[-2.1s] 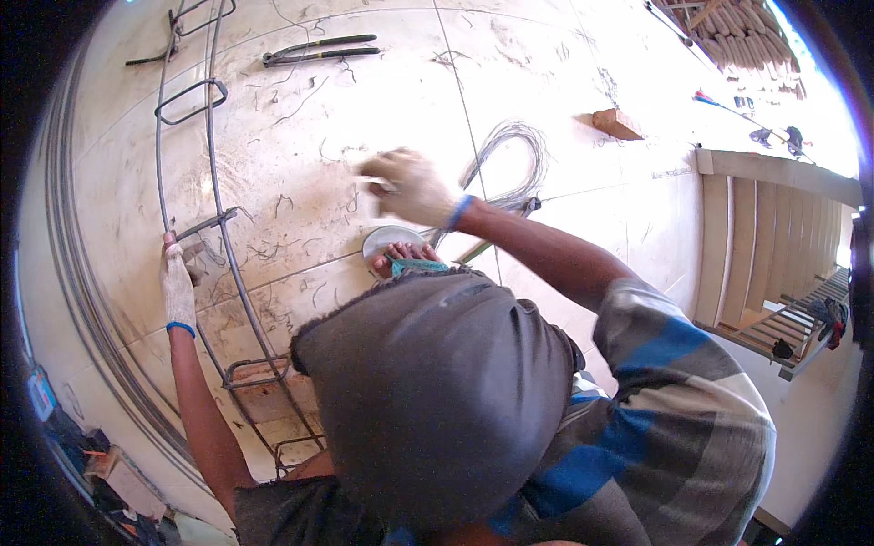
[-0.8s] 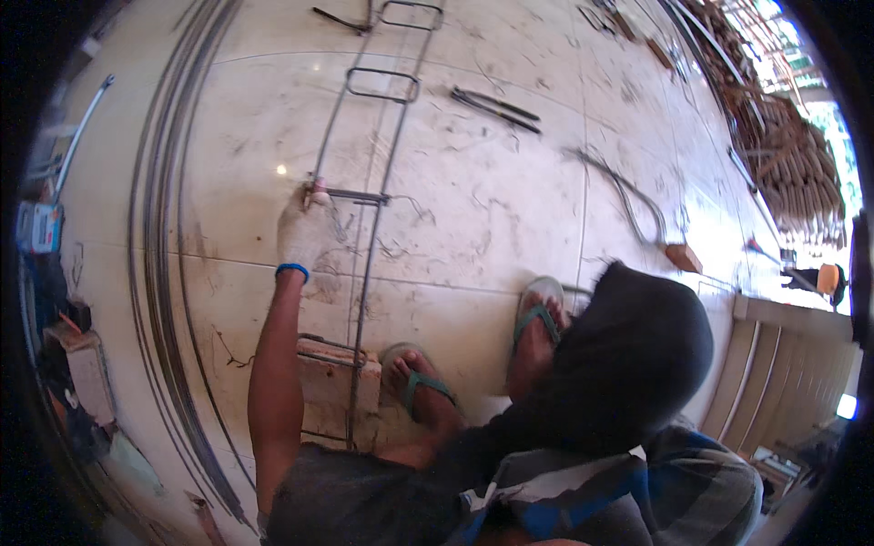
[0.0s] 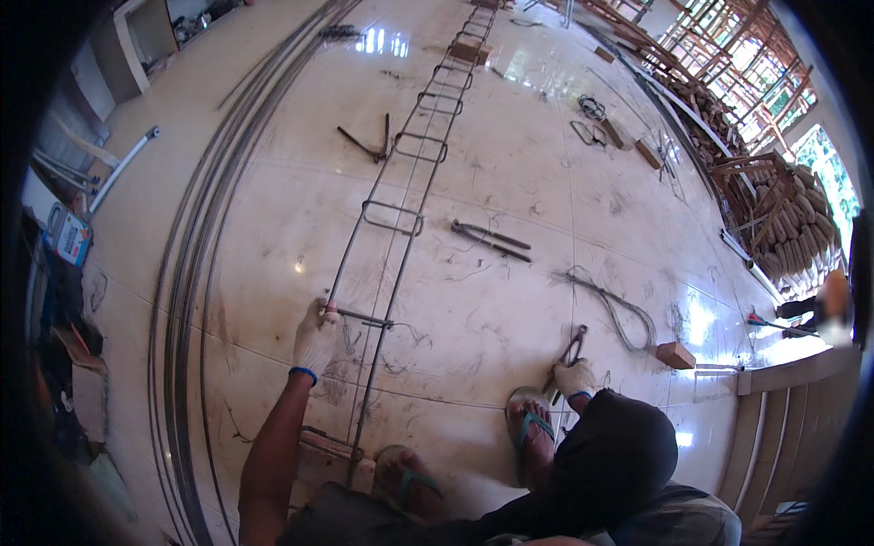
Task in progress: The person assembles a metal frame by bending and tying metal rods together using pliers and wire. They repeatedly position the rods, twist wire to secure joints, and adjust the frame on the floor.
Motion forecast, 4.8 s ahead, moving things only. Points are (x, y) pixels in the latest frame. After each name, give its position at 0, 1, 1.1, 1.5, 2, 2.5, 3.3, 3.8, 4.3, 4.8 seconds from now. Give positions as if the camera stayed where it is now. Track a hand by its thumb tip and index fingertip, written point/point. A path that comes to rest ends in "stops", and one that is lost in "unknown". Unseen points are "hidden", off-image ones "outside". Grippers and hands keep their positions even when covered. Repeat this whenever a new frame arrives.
green-handled pliers: (569, 358) (510, 280) (509, 281) (523, 276) (543, 270) (566, 263) (429, 315) (420, 331) (420, 334) (459, 316)
left hand: (328, 308)/(325, 307) (332, 484)/(291, 454) (309, 492)/(276, 467) outside (348, 531)/(309, 529) (322, 346)/(301, 343) (336, 299)/(330, 297) (335, 303)/(332, 302) (336, 305)/(332, 300) (382, 329)/(332, 301)
right hand: (554, 366)/(575, 365) (525, 302)/(521, 275) (523, 300)/(520, 275) (516, 287)/(514, 268) (519, 284)/(514, 277) (560, 274)/(552, 261) (437, 289)/(426, 311) (430, 307)/(422, 324) (432, 313)/(425, 329) (497, 300)/(474, 306)

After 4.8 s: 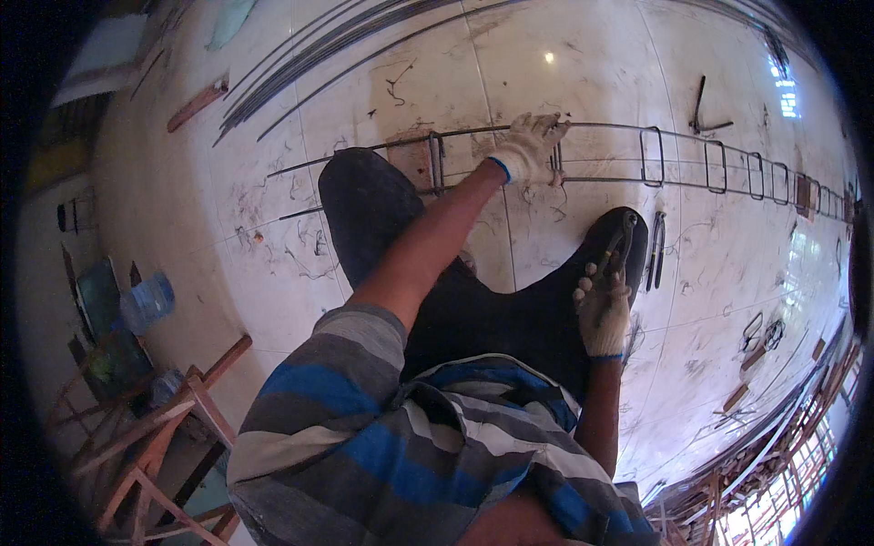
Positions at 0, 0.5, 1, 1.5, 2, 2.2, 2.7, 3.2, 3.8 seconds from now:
green-handled pliers: (616, 254) (607, 232) (600, 220) (591, 216) (592, 213) (593, 212) (594, 215) (591, 213) (589, 207)
right hand: (620, 276)/(608, 255) (600, 258)/(606, 237) (597, 251)/(612, 226) (593, 248)/(592, 222) (594, 246)/(593, 219) (596, 245)/(594, 220) (595, 249)/(594, 218) (591, 252)/(591, 219) (589, 243)/(599, 215)

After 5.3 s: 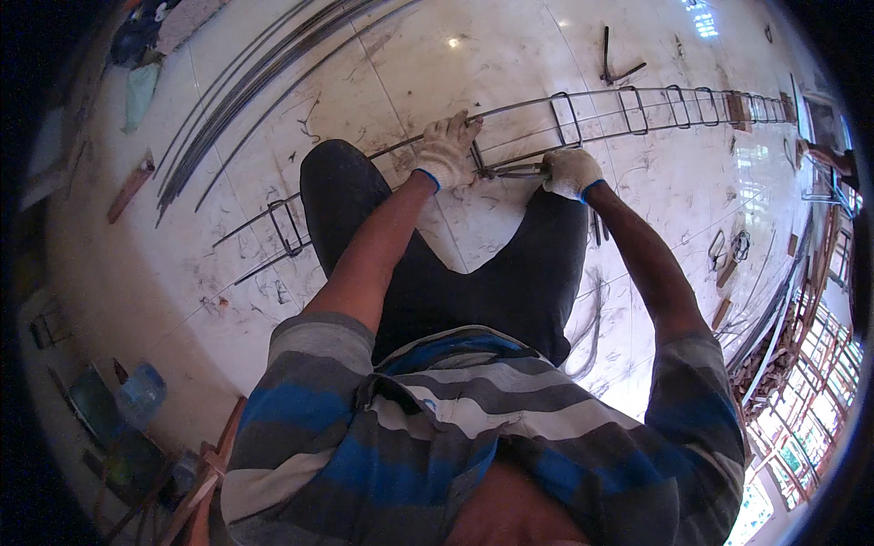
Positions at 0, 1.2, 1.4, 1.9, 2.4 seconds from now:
green-handled pliers: (519, 171) (512, 195) (515, 198) (515, 194) (521, 174)
left hand: (472, 173)/(476, 119) (468, 164)/(472, 117) (482, 175)/(479, 171) (509, 179)/(522, 184) (486, 179)/(505, 177)
right hand: (548, 180)/(551, 167) (516, 201)/(512, 215) (513, 199)/(516, 215) (526, 233)/(537, 195) (549, 184)/(544, 161)

